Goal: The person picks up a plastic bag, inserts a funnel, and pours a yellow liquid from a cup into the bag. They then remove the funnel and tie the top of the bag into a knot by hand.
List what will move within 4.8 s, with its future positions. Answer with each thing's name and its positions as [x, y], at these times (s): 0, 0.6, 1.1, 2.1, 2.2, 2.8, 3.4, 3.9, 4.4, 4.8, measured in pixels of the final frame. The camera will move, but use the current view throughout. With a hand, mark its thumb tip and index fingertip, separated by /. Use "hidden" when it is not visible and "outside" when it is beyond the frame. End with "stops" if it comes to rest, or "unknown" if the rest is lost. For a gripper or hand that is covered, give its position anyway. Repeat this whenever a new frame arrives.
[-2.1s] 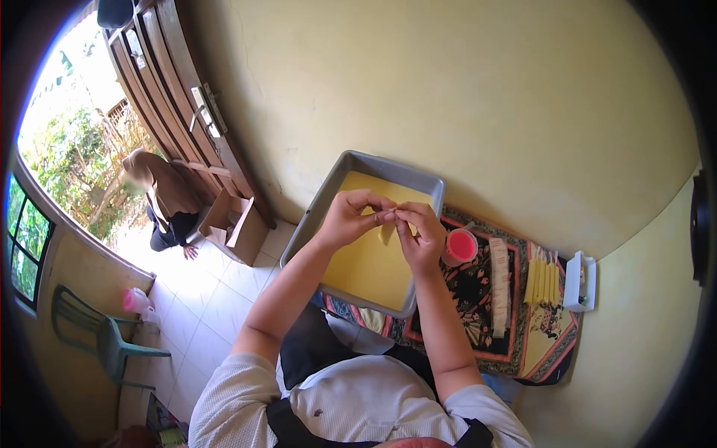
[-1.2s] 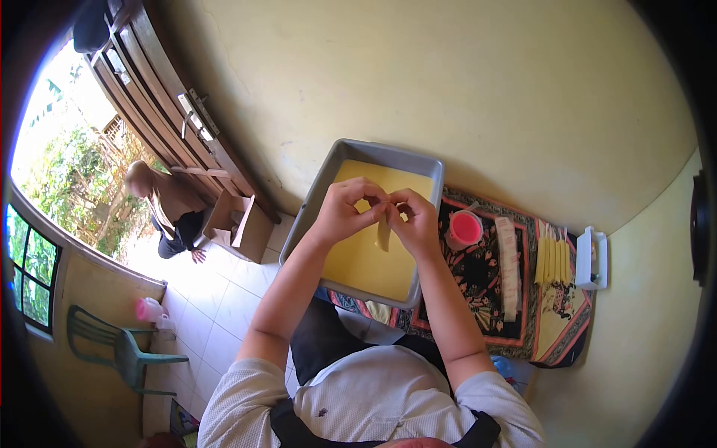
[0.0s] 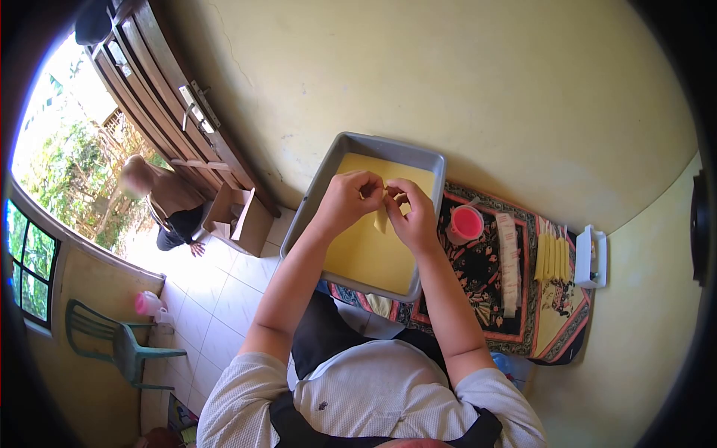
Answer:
narrow plastic bag of yellow liquid: [381, 218] [382, 215] hidden hidden hidden [359, 207] [475, 220] [536, 248] [537, 253] [535, 256]
left hand: [379, 192]/[377, 187] [375, 192]/[374, 188] [383, 196]/[368, 197] [375, 189]/[361, 197] [372, 187]/[358, 197] [343, 150]/[354, 172] [468, 194]/[480, 182] [534, 270]/[535, 250] [524, 263]/[531, 259] [512, 288]/[528, 283]
right hand: [385, 198]/[389, 191] [383, 197]/[387, 192] [385, 201]/[387, 195] [376, 206]/[375, 202] [371, 207]/[370, 204] [366, 225]/[370, 203] [462, 254]/[471, 235] [532, 271]/[537, 264] [540, 271]/[545, 268] [521, 319]/[521, 313]

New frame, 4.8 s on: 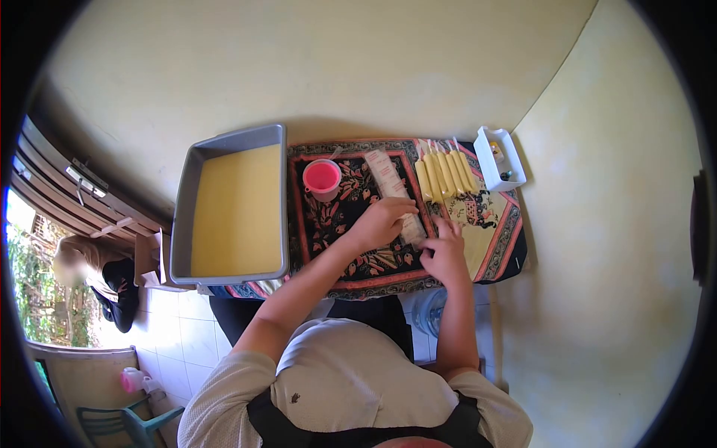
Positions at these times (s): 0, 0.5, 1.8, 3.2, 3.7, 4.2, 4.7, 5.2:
narrow clear plastic bag: hidden hidden [383, 226] [193, 166] [177, 184] [194, 192] [203, 208] [190, 214]
left hand: [397, 222]/[414, 210] [399, 230]/[415, 215] [351, 243]/[357, 227] [150, 174]/[142, 165] [174, 183]/[159, 170] [192, 192]/[186, 174] [185, 189]/[181, 179] [191, 192]/[184, 184]
right hand: [426, 250]/[423, 243] [416, 241]/[417, 236] [419, 206]/[418, 208] [231, 156]/[239, 145] [199, 188]/[200, 157] [200, 192]/[200, 182] [286, 184]/[284, 173] [321, 202]/[320, 193]

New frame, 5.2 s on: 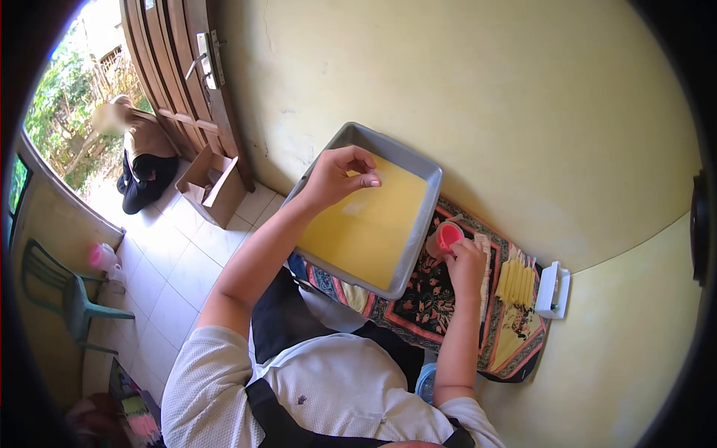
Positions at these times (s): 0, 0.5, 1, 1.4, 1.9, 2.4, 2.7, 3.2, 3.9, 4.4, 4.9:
pink funnel: [449, 236] [453, 231] [447, 239] [448, 241] [436, 175] [427, 162] [425, 165] [422, 164] [379, 150] [370, 136] [362, 128]
left hand: [377, 182]/[370, 168] [376, 185]/[366, 173] [375, 184]/[372, 171] [378, 184]/[377, 170] [378, 185]/[375, 168] [376, 183]/[375, 167] [376, 184]/[374, 167] [375, 185]/[375, 166] [375, 174]/[375, 156] [367, 161]/[381, 162] [364, 154]/[375, 154]
right hand: [446, 257]/[453, 251] [447, 249]/[456, 247] [449, 259]/[455, 256] [453, 260]/[459, 256] [443, 201]/[456, 194] [430, 184]/[444, 178] [428, 189]/[442, 183] [425, 190]/[440, 184] [389, 185]/[401, 160] [402, 195]/[421, 156] [431, 256]/[466, 229]

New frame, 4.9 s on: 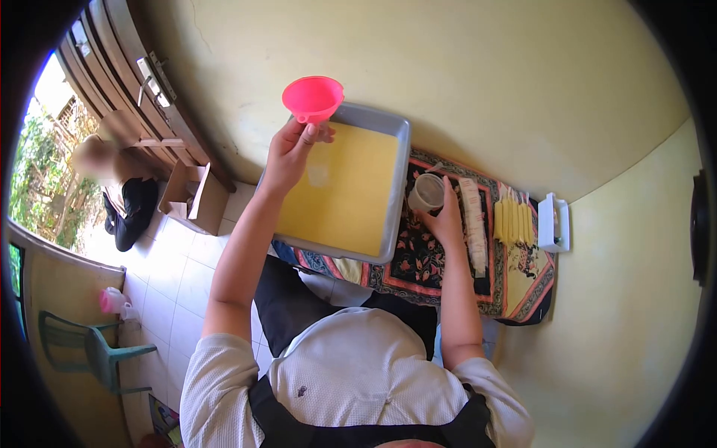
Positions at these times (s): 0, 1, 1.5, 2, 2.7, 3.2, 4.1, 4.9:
narrow clear plastic bag: [319, 166] [308, 178] [309, 169] stops
clear plastic cup: [427, 194] [353, 176] [364, 133] [357, 60] [334, 68] [368, 80] [351, 154] [337, 51]
right hand: [416, 211]/[446, 177] [357, 189]/[343, 156] [365, 149]/[374, 109] [377, 86]/[363, 37] [344, 87]/[311, 71] [372, 97]/[382, 50] [357, 170]/[352, 132] [369, 67]/[334, 32]

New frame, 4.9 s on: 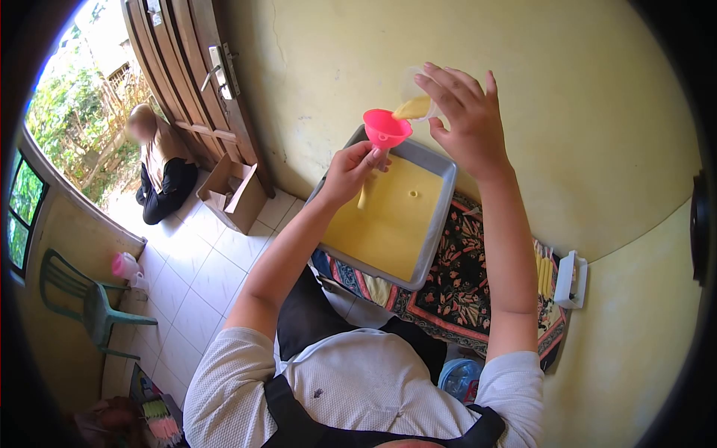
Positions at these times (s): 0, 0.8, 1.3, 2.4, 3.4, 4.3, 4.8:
pink funnel: [387, 129] [386, 130] [386, 130] [385, 130] [389, 133] [471, 186] [450, 205]
clear plastic cup: [423, 95] [415, 100] [429, 154] [481, 184] [456, 235] stops
right hand: [439, 112]/[419, 76] [421, 121]/[417, 81] [427, 163]/[446, 131] [473, 190]/[500, 178] [403, 155]/[403, 133] [465, 205]/[474, 198] [454, 219]/[461, 213]

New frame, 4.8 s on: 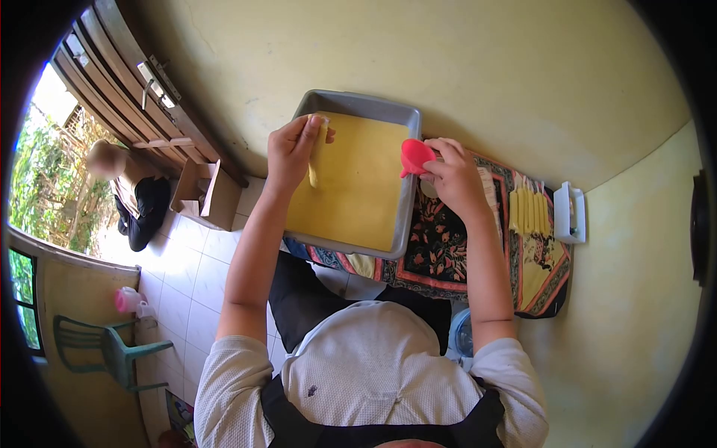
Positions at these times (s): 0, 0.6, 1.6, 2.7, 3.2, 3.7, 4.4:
narrow clear plastic bag: [316, 160] [314, 160] [316, 160] [313, 160] [304, 172] [302, 177] [337, 151]
pink funnel: [417, 158] [442, 172] [448, 178] stops
left hand: [316, 118]/[325, 123] [315, 118]/[324, 121] [342, 115]/[333, 131] [344, 114]/[328, 131] [337, 119]/[323, 132] [332, 126]/[317, 134] [338, 101]/[340, 108]
right hand: [425, 173]/[431, 165] [444, 190]/[447, 180] [399, 195]/[404, 188] [415, 207]/[418, 202] [392, 197]/[394, 189] [377, 195]/[379, 187] [376, 159]/[379, 146]

